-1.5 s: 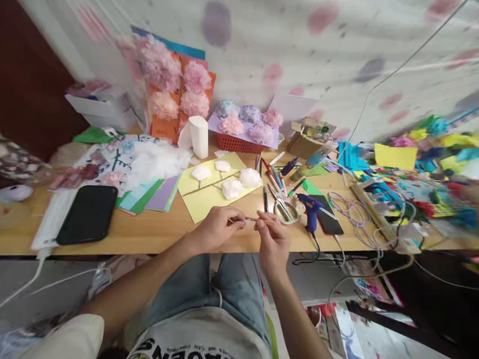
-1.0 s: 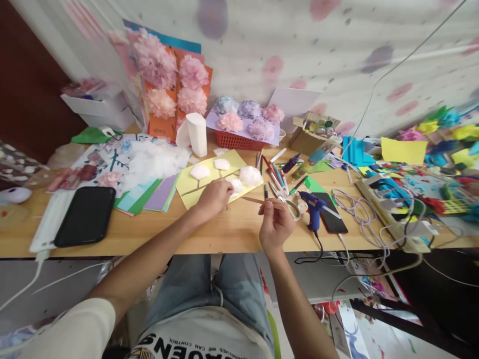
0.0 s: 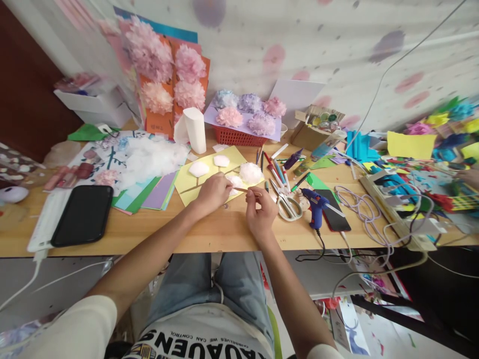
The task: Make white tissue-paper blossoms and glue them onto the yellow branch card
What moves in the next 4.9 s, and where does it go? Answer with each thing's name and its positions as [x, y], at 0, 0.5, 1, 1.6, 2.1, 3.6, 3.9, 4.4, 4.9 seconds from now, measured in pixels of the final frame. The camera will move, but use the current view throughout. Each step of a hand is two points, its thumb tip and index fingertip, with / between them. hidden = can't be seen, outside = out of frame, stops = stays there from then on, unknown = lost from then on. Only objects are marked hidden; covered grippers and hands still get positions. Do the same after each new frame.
wooden craft stick: [244, 189] [244, 190] [247, 192] [244, 188] [243, 188] [253, 193] [252, 192] stops
right hand: [252, 193]/[247, 192] [250, 193]/[246, 193] [255, 195]/[250, 196] [249, 189]/[245, 190] [251, 190]/[246, 192] [263, 192]/[257, 194] [260, 192]/[255, 194] stops

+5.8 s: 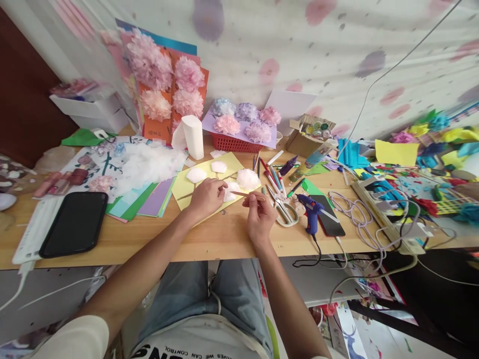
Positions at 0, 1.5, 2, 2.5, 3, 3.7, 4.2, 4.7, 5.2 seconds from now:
wooden craft stick: [242, 194] [248, 177] [266, 190] [298, 210] [268, 229] [232, 235] [231, 232] stops
left hand: [221, 190]/[226, 189] [215, 183]/[219, 183] [215, 178]/[218, 179] [250, 195]/[249, 173] [191, 216]/[189, 230] [145, 186]/[142, 188] [125, 179]/[127, 179] [122, 179]/[127, 177] [118, 200]/[112, 197]
right hand: [253, 197]/[247, 199] [259, 172]/[253, 179] [284, 200]/[279, 196] [315, 223]/[311, 214] [291, 239]/[286, 236] [245, 252]/[233, 242] [242, 254]/[232, 245] [247, 247]/[239, 241] [246, 248]/[239, 244]

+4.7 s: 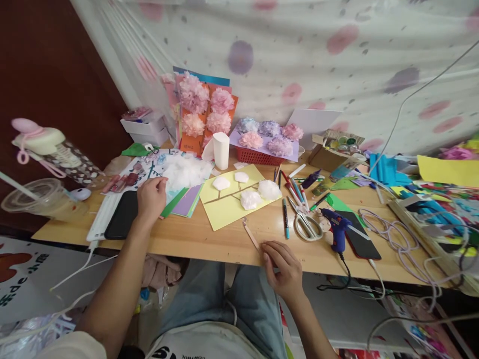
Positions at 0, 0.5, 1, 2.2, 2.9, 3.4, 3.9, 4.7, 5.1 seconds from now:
wooden craft stick: [251, 236] [252, 236] [253, 237] [258, 246] stops
white-handled scissors: [305, 222] [305, 222] [305, 222] [305, 222] [301, 226] [308, 270] [299, 292] [340, 329] [353, 338]
left hand: [164, 182]/[167, 181] [159, 199]/[154, 197] [173, 197]/[173, 197] [226, 331]/[234, 343] [281, 321]/[291, 331] [305, 279]/[301, 278] [302, 294]/[293, 312] [301, 322]/[293, 355] [266, 256]/[273, 271]
right hand: [267, 255]/[260, 247] [266, 255]/[259, 250] [265, 255]/[259, 250] [299, 246]/[293, 244] [307, 234]/[308, 233] [308, 284]/[312, 295] [321, 329]/[278, 278] [342, 301]/[305, 281] [333, 312]/[322, 304]

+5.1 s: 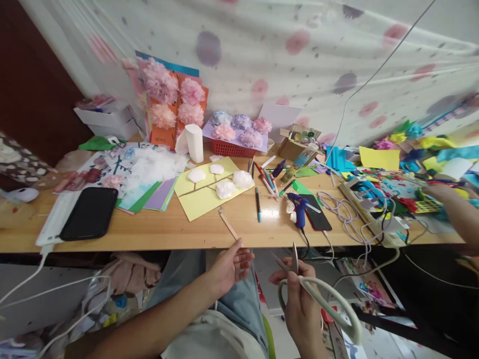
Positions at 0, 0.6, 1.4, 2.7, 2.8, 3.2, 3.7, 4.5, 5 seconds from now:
wooden craft stick: [230, 227] [229, 229] hidden [203, 257] [206, 258] [219, 256] [221, 254] [214, 252] [216, 253]
white-handled scissors: [305, 286] [286, 284] [231, 270] [238, 265] [237, 268] [234, 271] [237, 269] [238, 265] [236, 262]
right hand: [292, 270]/[285, 267] [276, 279]/[277, 283] [241, 268]/[233, 254] [247, 261]/[238, 251] [247, 262]/[237, 252] [244, 266]/[236, 255] [244, 263]/[239, 252] [248, 261]/[242, 251] [244, 263]/[235, 251]

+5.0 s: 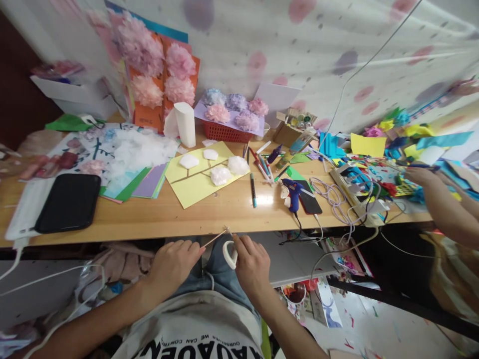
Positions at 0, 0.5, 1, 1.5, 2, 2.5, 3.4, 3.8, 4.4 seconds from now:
left hand: [200, 250]/[192, 259] [201, 248]/[192, 259] [206, 243]/[192, 262] [209, 248]/[198, 266] [211, 255]/[200, 273] [210, 255]/[200, 273] [211, 258]/[201, 277] [210, 260]/[199, 280] [210, 260]/[198, 281]
right hand: [240, 247]/[231, 237] [243, 249]/[233, 236] [238, 248]/[232, 239] [238, 249]/[233, 238] [238, 247]/[234, 237] [239, 245]/[234, 237] [236, 247]/[232, 237] [232, 246]/[228, 238] [229, 245]/[225, 237]

